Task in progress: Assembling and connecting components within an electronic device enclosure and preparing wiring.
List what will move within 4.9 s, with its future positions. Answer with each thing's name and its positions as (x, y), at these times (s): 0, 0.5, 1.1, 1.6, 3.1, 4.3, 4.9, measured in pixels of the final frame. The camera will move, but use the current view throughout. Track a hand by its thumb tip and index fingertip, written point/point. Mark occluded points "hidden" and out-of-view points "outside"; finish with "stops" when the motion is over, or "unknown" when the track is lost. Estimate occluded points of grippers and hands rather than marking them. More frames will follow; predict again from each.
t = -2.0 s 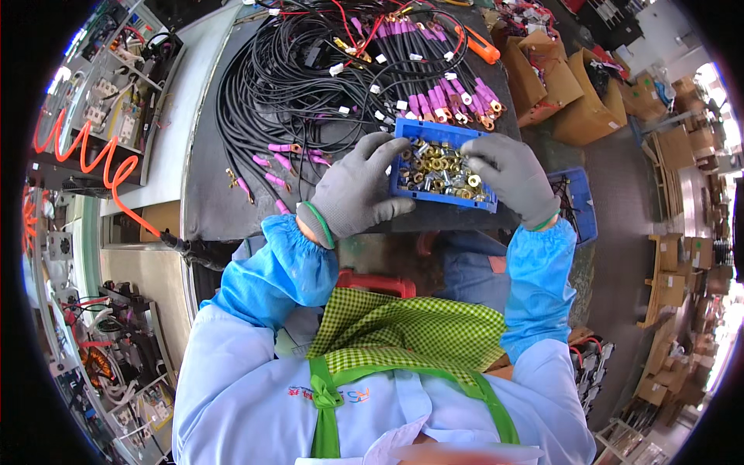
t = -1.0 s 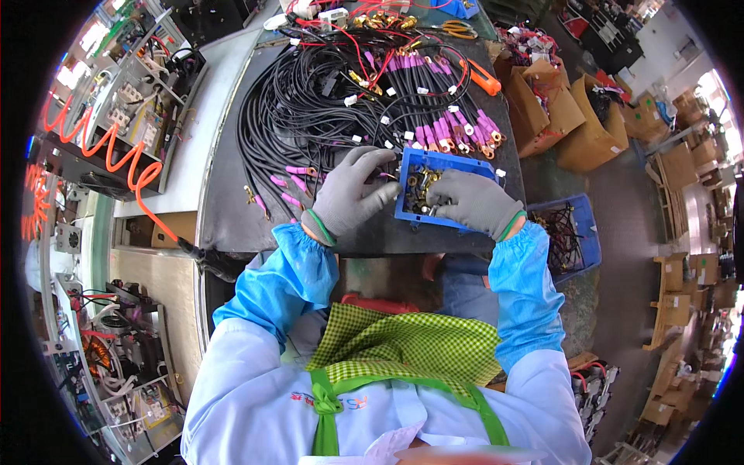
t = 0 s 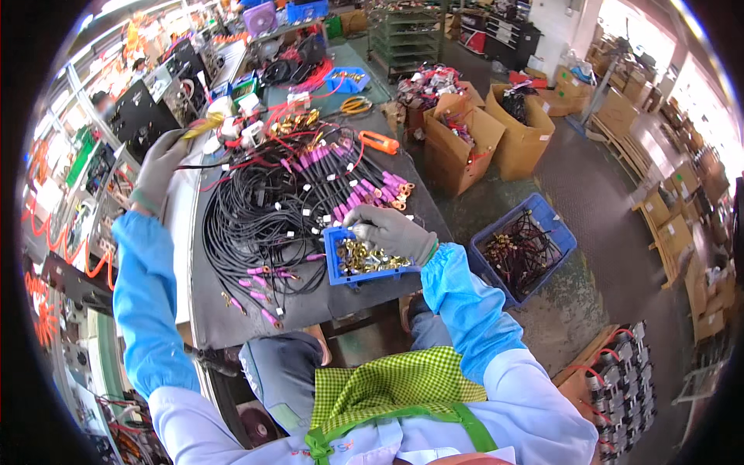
brass connector with black hose and red wire: (203, 126) (66, 190) (328, 296) (347, 300) (430, 268) (387, 300) (391, 292)
silver bolt: hidden hidden (344, 269) (351, 274) (426, 246) (381, 279) (386, 273)
left hand: (183, 141)/(189, 133) (68, 229)/(70, 207) (297, 301)/(304, 303) (317, 307)/(319, 308) (388, 257)/(398, 249) (355, 177)/(362, 172) (380, 179)/(382, 174)
right hand: (355, 232)/(348, 225) (352, 228)/(346, 217) (358, 264)/(346, 260) (359, 271)/(348, 270) (437, 232)/(418, 232) (389, 277)/(380, 276) (394, 270)/(384, 267)

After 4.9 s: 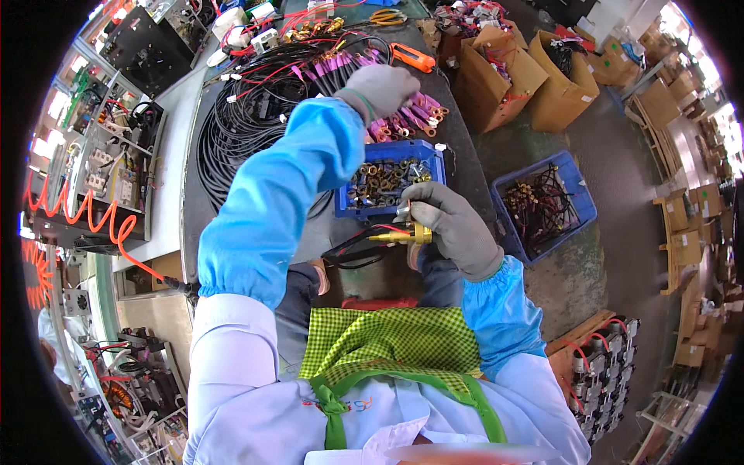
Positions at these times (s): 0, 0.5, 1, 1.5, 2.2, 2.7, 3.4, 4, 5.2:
brass connector with black hose and red wire: (407, 235) (397, 272) (371, 303) (375, 315) (369, 327) (382, 296) (383, 288) (382, 289) (390, 292)
short black cable with pink-sleeved lugs: hidden (299, 229) (359, 277) (360, 290) (357, 304) (371, 272) hidden hidden hidden
silver bolt: (403, 210) (395, 241) (367, 277) (367, 289) (363, 304) (380, 271) (379, 262) (380, 263) (392, 266)
left hand: (407, 98)/(409, 93) (295, 221)/(290, 192) (344, 295)/(348, 276) (341, 295)/(347, 281) (363, 314)/(358, 296) (334, 266)/(353, 243) (368, 267)/(369, 254) (370, 266)/(373, 252) (386, 188)/(409, 184)
right hand: (414, 209)/(402, 203) (413, 228)/(391, 222) (381, 268)/(358, 264) (377, 283)/(361, 276) (372, 303)/(359, 299) (389, 268)/(376, 266) (383, 266)/(381, 258) (384, 265)/(378, 260) (401, 269)/(390, 264)

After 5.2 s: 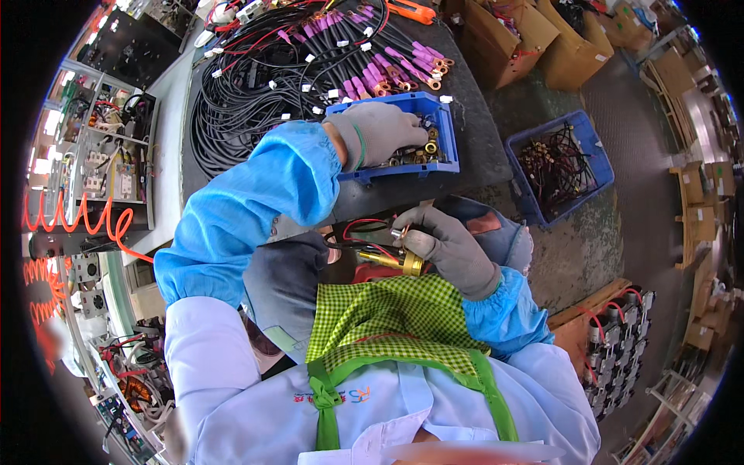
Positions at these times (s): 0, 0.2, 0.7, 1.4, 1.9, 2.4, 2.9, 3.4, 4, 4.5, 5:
brass connector with black hose and red wire: (396, 262) (397, 261) (393, 266) (386, 268) stops
silver bolt: (398, 232) (398, 232) (391, 238) (383, 241) (383, 242) stops
left hand: (390, 147)/(415, 142) (392, 147)/(412, 141) (365, 116)/(374, 106) (398, 142)/(425, 124) (373, 142)/(391, 128) (381, 148)/(396, 136) (403, 138)/(424, 119) (381, 141)/(396, 128) (418, 137)/(419, 110) (405, 125)/(405, 115) (411, 132)/(417, 126)
right hand: (406, 236)/(396, 230) (405, 236)/(395, 230) (399, 243)/(391, 235) (388, 248)/(385, 237) (386, 251)/(386, 238) (384, 253)/(384, 240) stops

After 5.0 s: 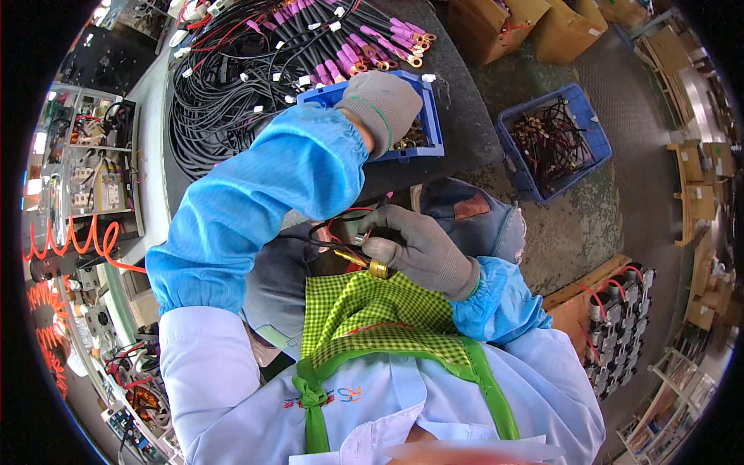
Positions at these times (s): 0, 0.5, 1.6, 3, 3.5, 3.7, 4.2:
brass connector with black hose and red wire: (366, 264) (367, 263) (368, 251) (389, 232) (371, 237) (372, 240) (382, 234)
left hand: (392, 113)/(398, 106) (390, 109)/(394, 105) (409, 110)/(408, 109) (379, 209)/(379, 196) (351, 197)/(351, 183) (349, 200)/(357, 180) (367, 208)/(361, 192)
right hand: (365, 253)/(365, 229) (363, 251)/(364, 227) (373, 231)/(370, 221) (390, 209)/(387, 193) (372, 219)/(376, 206) (371, 219)/(376, 209) (383, 211)/(383, 196)

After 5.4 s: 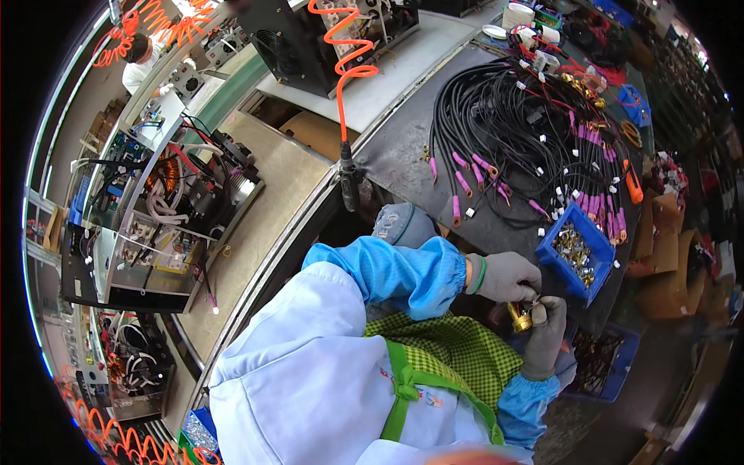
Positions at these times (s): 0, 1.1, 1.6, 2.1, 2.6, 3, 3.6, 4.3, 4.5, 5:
brass connector with black hose and red wire: (518, 317) (519, 310) (514, 314) (513, 265) (507, 175) stops
short black cable with pink-sleeved lugs: hidden hidden hidden (514, 243) (496, 232) (498, 245) (523, 248) stops
short black cable with pink-sleeved lugs: hidden hidden hidden hidden hidden hidden hidden (606, 124) (613, 90) (609, 76)
left hand: (530, 298)/(534, 288) (527, 278)/(529, 281) (517, 295)/(534, 280) (506, 286)/(521, 229) (498, 187)/(502, 162) (503, 183)/(512, 154) (601, 205)/(609, 205) (633, 37)/(639, 49) (615, 104)/(604, 95) (624, 150)/(621, 144)
right hand: (541, 304)/(539, 302) (538, 298)/(535, 297) (533, 298)/(527, 292) (536, 247)/(526, 246) (603, 241)/(605, 236) (573, 255)/(573, 241) (600, 263)/(606, 244) (629, 268)/(626, 255) (626, 259)/(621, 247) (618, 264)/(617, 249)

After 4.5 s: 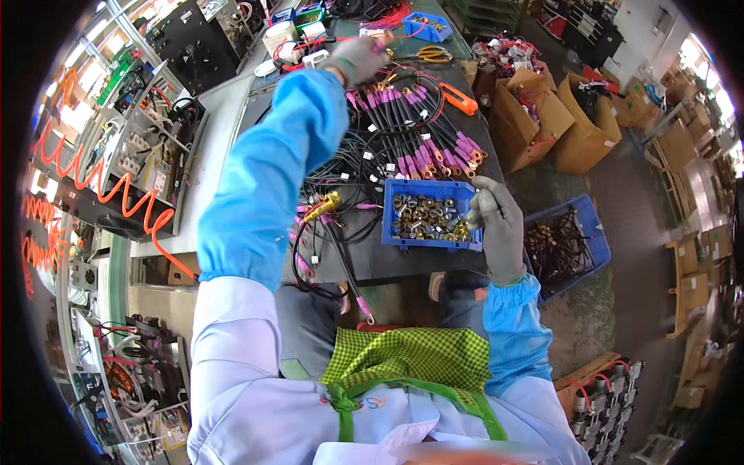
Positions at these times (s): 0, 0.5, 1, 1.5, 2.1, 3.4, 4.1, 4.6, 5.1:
brass connector with black hose and red wire: hidden hidden (402, 54) (329, 57) (503, 304) (443, 335) (461, 337) (427, 393) (417, 389)
short black cable with pink-sleeved lugs: (381, 44) (364, 37) (343, 29) (233, 15) (271, 364) (404, 313) (434, 326) (437, 295) (383, 262)
silver bolt: hidden hidden hidden hidden hidden (455, 317) (469, 316) (425, 383) (420, 376)
left hand: (390, 55)/(377, 55) (435, 84)/(431, 80) outside outside (270, 406)/(343, 332) (423, 330)/(435, 322) (448, 349)/(455, 316) (449, 306)/(463, 299) (494, 208)/(500, 169)
right hand: (485, 192)/(475, 182) (481, 201)/(473, 186) (467, 192)/(457, 182) (467, 182)/(455, 171) (528, 261)/(502, 256) (469, 325)/(462, 310) (483, 318)/(464, 311) (432, 383)/(421, 375) (431, 383)/(425, 371)

